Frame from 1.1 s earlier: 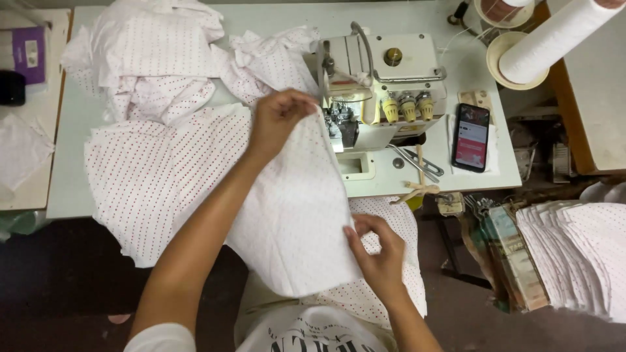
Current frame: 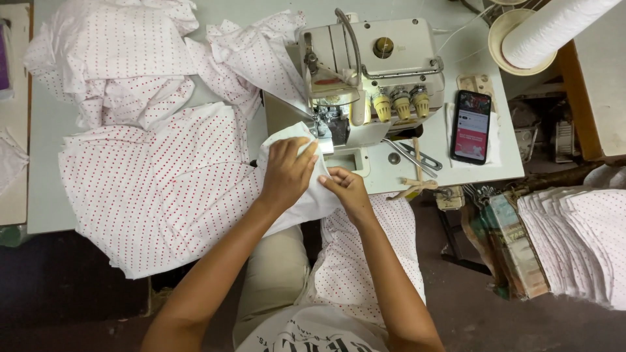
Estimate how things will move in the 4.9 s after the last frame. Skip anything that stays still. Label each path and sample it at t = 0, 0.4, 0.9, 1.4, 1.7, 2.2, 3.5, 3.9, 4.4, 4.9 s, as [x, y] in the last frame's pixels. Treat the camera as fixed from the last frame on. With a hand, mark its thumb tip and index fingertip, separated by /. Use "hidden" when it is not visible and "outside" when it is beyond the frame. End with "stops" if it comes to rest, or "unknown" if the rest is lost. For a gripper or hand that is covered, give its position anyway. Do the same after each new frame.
white red-dotted fabric piece: [291, 191] [299, 195] [287, 164] [248, 160] [252, 141] [257, 116] [244, 66] stops
white red-dotted fabric panel: [156, 191] [156, 191] [156, 191] [156, 191] [156, 191] [156, 191] [156, 191] [150, 194] [145, 206] [195, 228]
left hand: [317, 156]/[318, 145] [322, 158]/[323, 142] [291, 110]/[289, 91] [285, 154]/[285, 123] [306, 121]/[298, 91] [263, 89]/[242, 67] [229, 115]/[228, 115] [236, 116]/[223, 114] [197, 182]/[198, 182] [279, 113]/[276, 111]
right hand: [316, 178]/[315, 175] [338, 181]/[339, 178] [324, 182]/[330, 184] [318, 186]/[322, 188] [323, 170]/[320, 174] [332, 166]/[327, 179] [288, 205]/[288, 220] [289, 215]/[294, 236] [225, 213]/[227, 172] [290, 224]/[289, 219]

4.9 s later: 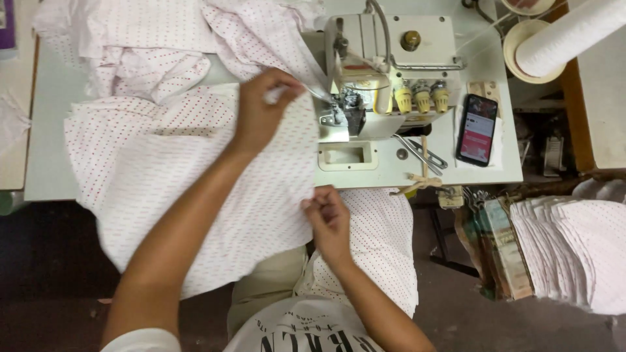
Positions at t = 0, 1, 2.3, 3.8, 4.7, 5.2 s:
white red-dotted fabric panel: [215, 196] [260, 176] [260, 176] [333, 206] [287, 179] [289, 184]
small white red-dotted fabric panel: [367, 244] [368, 246] [348, 293] [332, 231] [316, 161] [330, 171]
left hand: [307, 89]/[304, 87] [321, 267]/[324, 270] [301, 239]/[300, 241] [269, 182]/[271, 176] [324, 110]/[324, 103] [347, 133]/[347, 116]
right hand: [306, 201]/[305, 197] [388, 247]/[384, 242] [393, 324]/[401, 332] [405, 245]/[409, 243] [343, 177]/[357, 160] [363, 157]/[362, 154]

